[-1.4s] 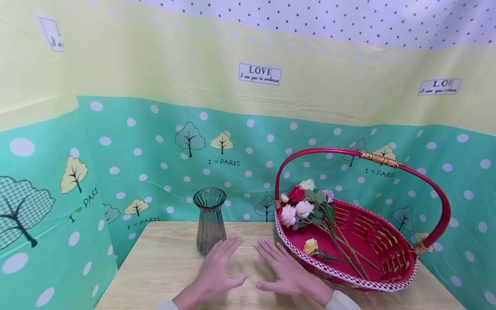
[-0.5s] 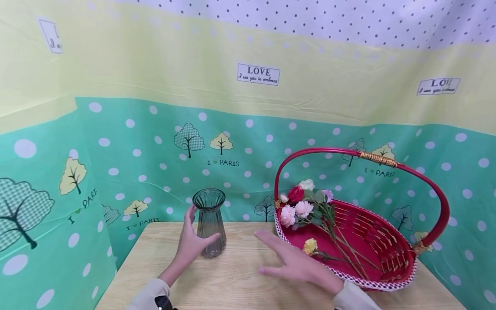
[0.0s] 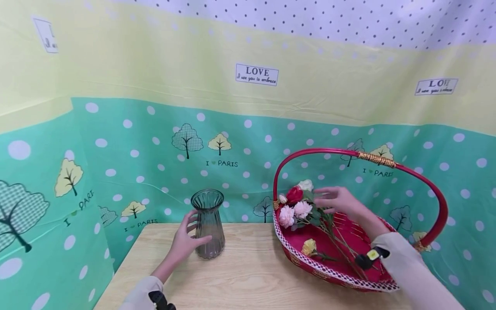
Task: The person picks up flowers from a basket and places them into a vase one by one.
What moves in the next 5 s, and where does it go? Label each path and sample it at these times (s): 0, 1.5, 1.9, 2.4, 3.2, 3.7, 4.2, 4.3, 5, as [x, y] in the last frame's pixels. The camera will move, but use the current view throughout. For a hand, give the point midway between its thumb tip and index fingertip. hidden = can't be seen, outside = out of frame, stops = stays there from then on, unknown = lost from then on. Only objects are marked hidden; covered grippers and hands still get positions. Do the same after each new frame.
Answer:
smoky ribbed glass vase: [208, 225] [216, 228] [216, 228] [218, 230] [221, 230] [224, 232] [224, 232] [224, 232] [228, 235]
white rose: [318, 202] [330, 206] [335, 202] [336, 195] [338, 191] [331, 190] [332, 192] [332, 192] [289, 178]
left hand: [200, 224] [205, 228] [205, 228] [207, 230] [210, 231] [213, 233] [212, 233] [213, 233] [217, 236]
right hand: [312, 199] [343, 228] [345, 226] [344, 218] [341, 203] [323, 199] [311, 198] [308, 197] [267, 193]

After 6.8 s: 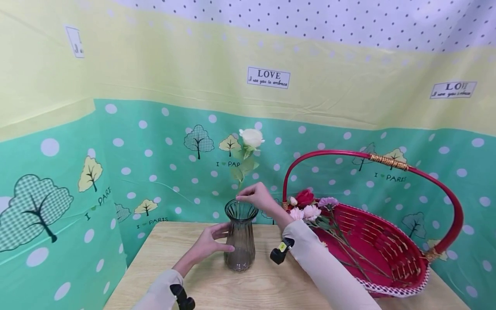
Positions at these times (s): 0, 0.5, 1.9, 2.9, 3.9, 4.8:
white rose: [240, 183] [234, 189] [230, 193] stops
right hand: [233, 199] [229, 209] [265, 203] [351, 240] [352, 250] [351, 241]

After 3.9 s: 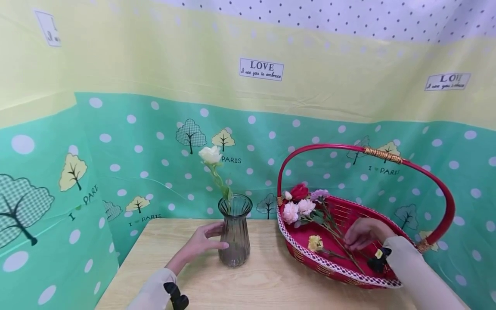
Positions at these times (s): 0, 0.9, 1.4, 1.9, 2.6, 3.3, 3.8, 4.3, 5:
purple carnation: [332, 220] [335, 217] [332, 210] [332, 206] [331, 202] [327, 191] [325, 186] [317, 186] [294, 182]
right hand: [345, 243] [345, 235] [344, 229] [341, 225] [340, 219] [327, 209] [307, 208] [292, 196] [269, 193]

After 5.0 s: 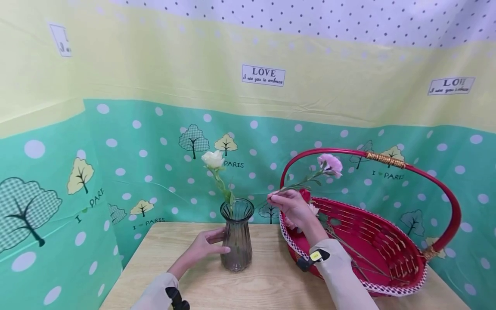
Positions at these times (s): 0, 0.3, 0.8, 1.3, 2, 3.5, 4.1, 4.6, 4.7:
purple carnation: [295, 186] [274, 184] [248, 184] [240, 187] [243, 193] stops
right hand: [270, 197] [257, 200] [241, 203] [238, 206] [245, 203] [331, 227] [357, 261] [361, 268] [362, 270]

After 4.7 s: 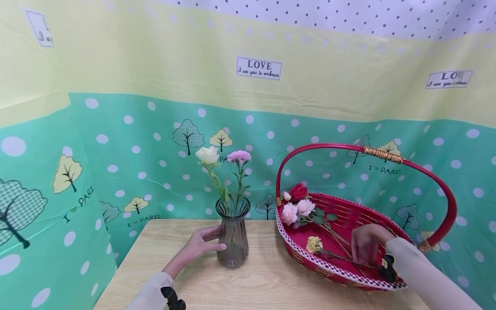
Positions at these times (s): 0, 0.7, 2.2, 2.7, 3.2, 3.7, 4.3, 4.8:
yellow carnation: [333, 255] [334, 256] [334, 256] [332, 254] [332, 253] [331, 251] [330, 247] [327, 229]
right hand: [358, 265] [357, 264] [356, 268] [355, 265] [354, 262] [352, 261] [351, 259] [339, 243]

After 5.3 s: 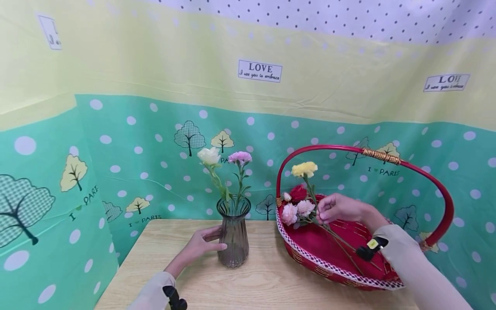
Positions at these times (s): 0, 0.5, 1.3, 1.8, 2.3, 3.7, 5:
yellow carnation: [314, 199] [308, 174] [279, 171] [262, 173] [253, 178] [245, 196] [245, 196]
right hand: [320, 218] [297, 189] [267, 182] [252, 185] [245, 191] [275, 202] [342, 239]

